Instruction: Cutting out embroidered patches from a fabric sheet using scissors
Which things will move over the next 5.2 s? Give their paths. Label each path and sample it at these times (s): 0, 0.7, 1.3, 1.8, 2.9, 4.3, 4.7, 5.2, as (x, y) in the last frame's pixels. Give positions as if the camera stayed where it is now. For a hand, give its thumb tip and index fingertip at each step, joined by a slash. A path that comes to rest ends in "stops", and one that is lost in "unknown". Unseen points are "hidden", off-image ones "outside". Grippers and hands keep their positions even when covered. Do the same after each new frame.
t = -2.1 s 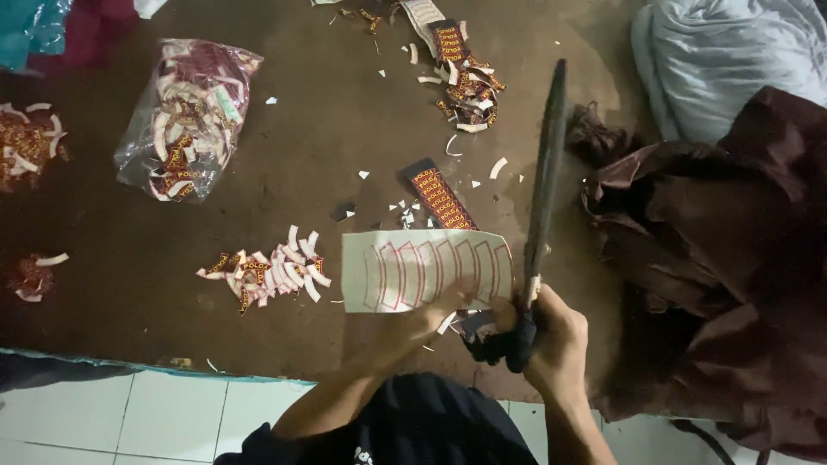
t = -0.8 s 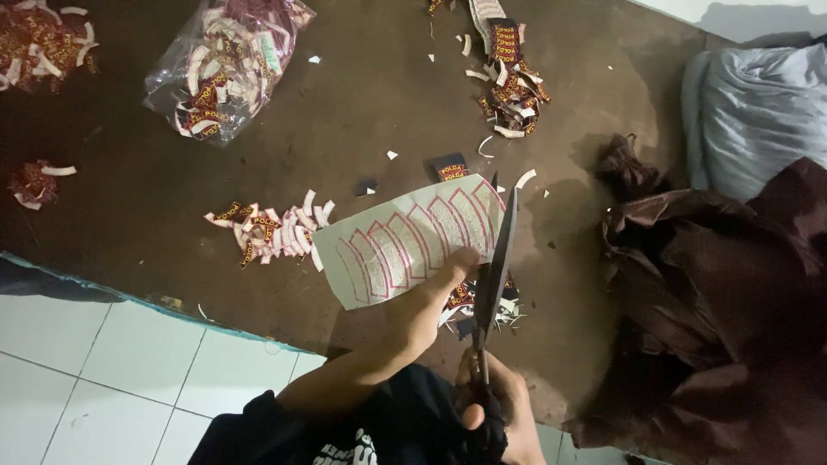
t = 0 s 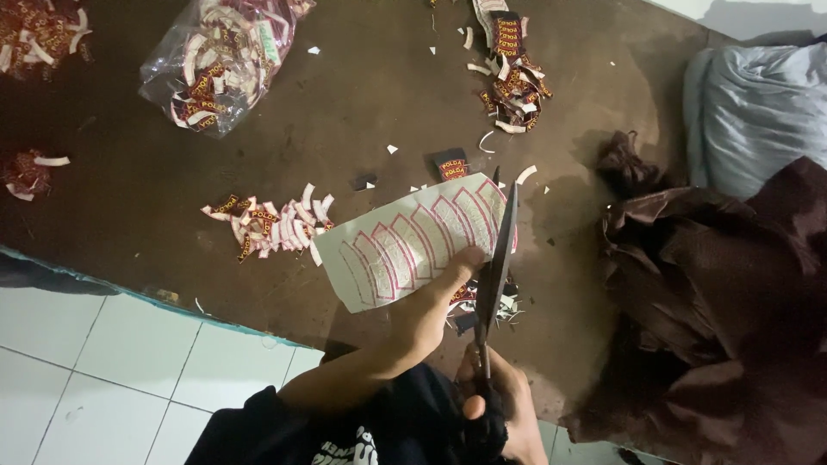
large black-handled scissors: (485, 323) (494, 325) (500, 331) (504, 329) (514, 326) (533, 313) (494, 335) (484, 326)
white fabric sheet with red patch outlines: (415, 242) (420, 243) (425, 240) (436, 241) (434, 242) (419, 238) (400, 225) (421, 235)
left hand: (479, 263)/(462, 254) (477, 271)/(484, 253) (472, 257)/(469, 225) (490, 257)/(483, 234) (483, 279)/(488, 251) (451, 272)/(418, 280) (449, 252)/(446, 212) (461, 253)/(448, 237)
right hand: (473, 400)/(472, 389) (476, 392)/(491, 398) (481, 396)/(497, 406) (497, 405)/(500, 405) (494, 394)/(516, 407) (505, 377)/(519, 395) (492, 417)/(483, 404) (477, 401)/(477, 392)

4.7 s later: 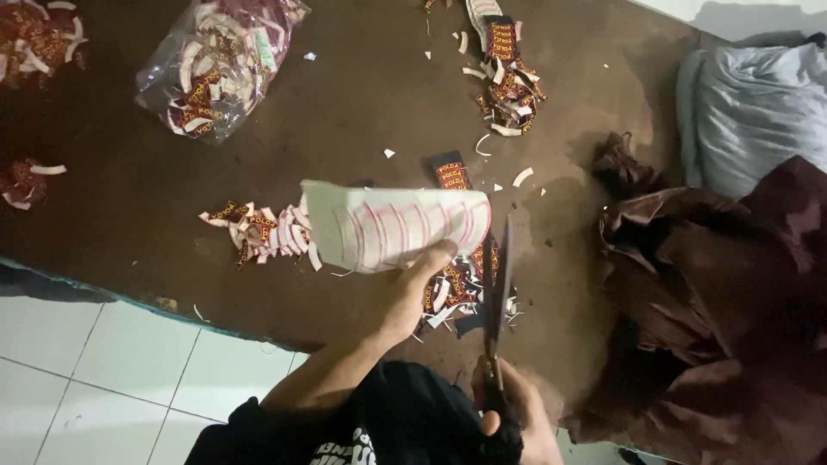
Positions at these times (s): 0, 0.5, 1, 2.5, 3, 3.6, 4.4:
large black-handled scissors: (494, 336) (483, 327) (481, 323) (493, 321) (493, 324) (489, 316) (505, 320)
white fabric sheet with red patch outlines: (398, 227) (419, 237) (422, 236) (428, 234) (425, 230) (428, 244) (427, 236)
left hand: (447, 254)/(444, 214) (459, 254)/(446, 239) (446, 276)/(452, 273) (471, 258)/(468, 280) (454, 264)/(441, 289) (465, 261)/(465, 235) (468, 264)/(466, 287)
right hand: (492, 417)/(484, 404) (477, 402)/(477, 393) (476, 401)/(473, 393) (471, 383)/(488, 394) (475, 393)/(493, 400) (470, 386)/(486, 389) (483, 380)/(506, 397)

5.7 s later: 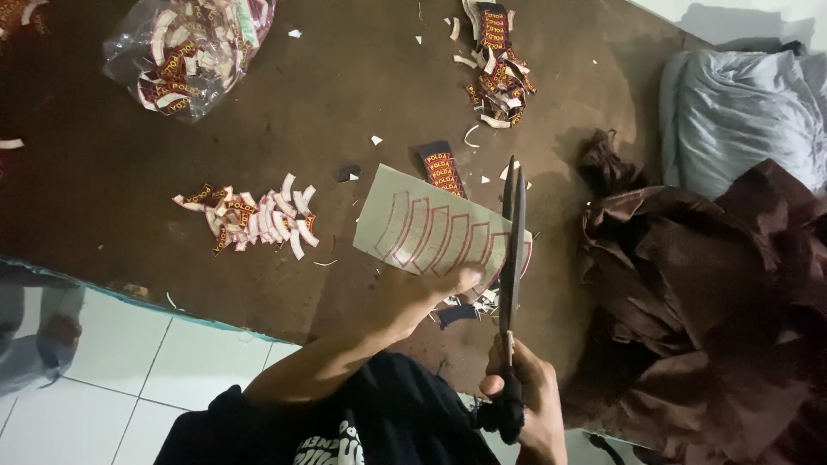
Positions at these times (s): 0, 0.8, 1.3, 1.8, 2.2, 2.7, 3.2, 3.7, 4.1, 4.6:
large black-handled scissors: (508, 305) (508, 316) (473, 318) (468, 316) (467, 314) (464, 313) (467, 310) (471, 310) (477, 312) (481, 323)
white fabric sheet with red patch outlines: (439, 232) (415, 214) (424, 219) (419, 223) (416, 222) (416, 224) (421, 221) stops
left hand: (477, 268)/(469, 258) (442, 231)/(408, 219) (461, 237)/(441, 208) (459, 245)/(432, 215) (453, 246)/(412, 206) (454, 244)/(423, 206) (458, 242)/(427, 208) (452, 238)/(442, 211) (449, 243)/(447, 232) (453, 252)/(459, 244)
right hand: (484, 376)/(499, 380) (498, 395)/(487, 377) (466, 397)/(466, 387) (459, 392)/(460, 380) (455, 390)/(457, 380) (459, 391)/(456, 382) (458, 385)/(460, 383) (456, 380)/(467, 382) (459, 377)/(469, 388) (460, 384)/(477, 394)

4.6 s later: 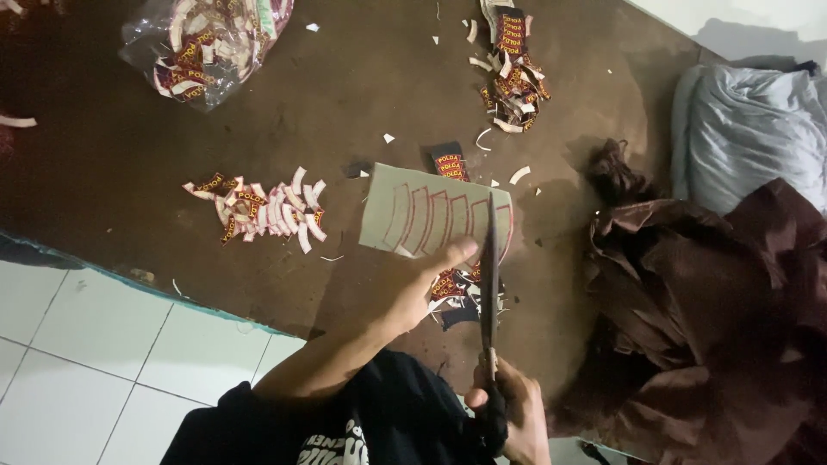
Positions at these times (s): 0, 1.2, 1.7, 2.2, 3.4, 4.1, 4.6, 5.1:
large black-handled scissors: (490, 325) (501, 307) (505, 310) (507, 310) (511, 313) (520, 305) (536, 297) (514, 301)
white fabric sheet with red patch outlines: (437, 217) (448, 225) (457, 232) (453, 228) (463, 228) (468, 229) (410, 206) (415, 199)
left hand: (466, 254)/(470, 246) (481, 250)/(480, 243) (491, 264)/(482, 257) (483, 263)/(468, 265) (491, 268)/(480, 254) (500, 269)/(500, 245) (447, 231)/(456, 249) (439, 225)/(451, 227)
right hand: (468, 386)/(483, 396) (482, 375)/(493, 381) (487, 382)/(491, 381) (486, 375)/(494, 384) (496, 395)/(492, 385) (490, 371)/(501, 376) (506, 347)/(504, 367) (487, 349)/(487, 367)

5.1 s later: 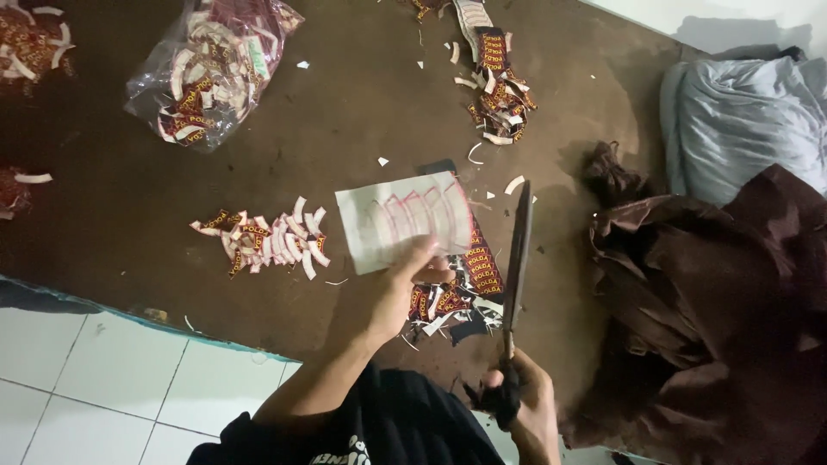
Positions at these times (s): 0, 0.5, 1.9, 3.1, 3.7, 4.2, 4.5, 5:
large black-handled scissors: (512, 313) (478, 338) (476, 322) (488, 322) (497, 328) (491, 319) stops
white fabric sheet with red patch outlines: (404, 222) (418, 230) (424, 244) (438, 254) (433, 251) (437, 254) (435, 254) (447, 254)
left hand: (428, 245)/(441, 246) (450, 263)/(368, 236) (426, 258)/(459, 235) (450, 279)/(466, 239) (454, 276)/(458, 241) (457, 275)/(470, 244) (456, 281)/(468, 248) (470, 274)/(485, 266)
right hand: (488, 363)/(491, 381) (478, 416)/(473, 409) (458, 394)/(479, 393) (471, 394)/(488, 395) (474, 385)/(502, 401) (481, 393)/(497, 394) (479, 381)/(492, 392) (483, 389)/(492, 391)

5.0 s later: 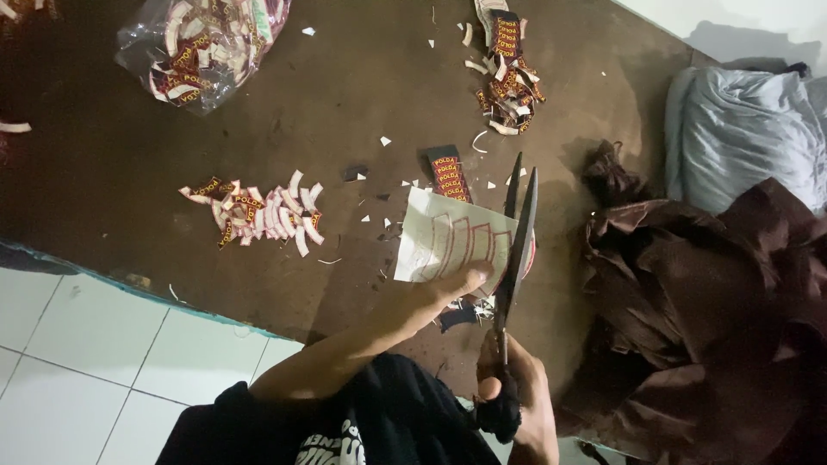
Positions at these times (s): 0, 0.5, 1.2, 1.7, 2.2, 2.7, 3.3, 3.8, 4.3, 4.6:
large black-handled scissors: (503, 307) (506, 307) (534, 299) (490, 321) (480, 328) (482, 319) (483, 317) (490, 315) stops
white fabric sheet with red patch outlines: (463, 240) (457, 235) (444, 226) (441, 215) (439, 222) (439, 222) (440, 221) (448, 228) (447, 234) (453, 238)
left hand: (487, 263)/(499, 255) (480, 263)/(495, 250) (460, 246)/(438, 285) (452, 235)/(439, 244) (456, 245)/(435, 261) (451, 248)/(445, 230) (451, 254)/(438, 229) (460, 264)/(465, 234) (464, 263)/(473, 233) (463, 268)/(468, 251)
right hand: (489, 379)/(493, 381) (485, 371)/(496, 385) (506, 363)/(503, 376) (482, 390)/(470, 380) (476, 400)/(475, 397) (474, 394)/(475, 391) (470, 385)/(479, 391) (477, 392)/(485, 386) (477, 388)/(484, 389) (475, 377)/(486, 383)

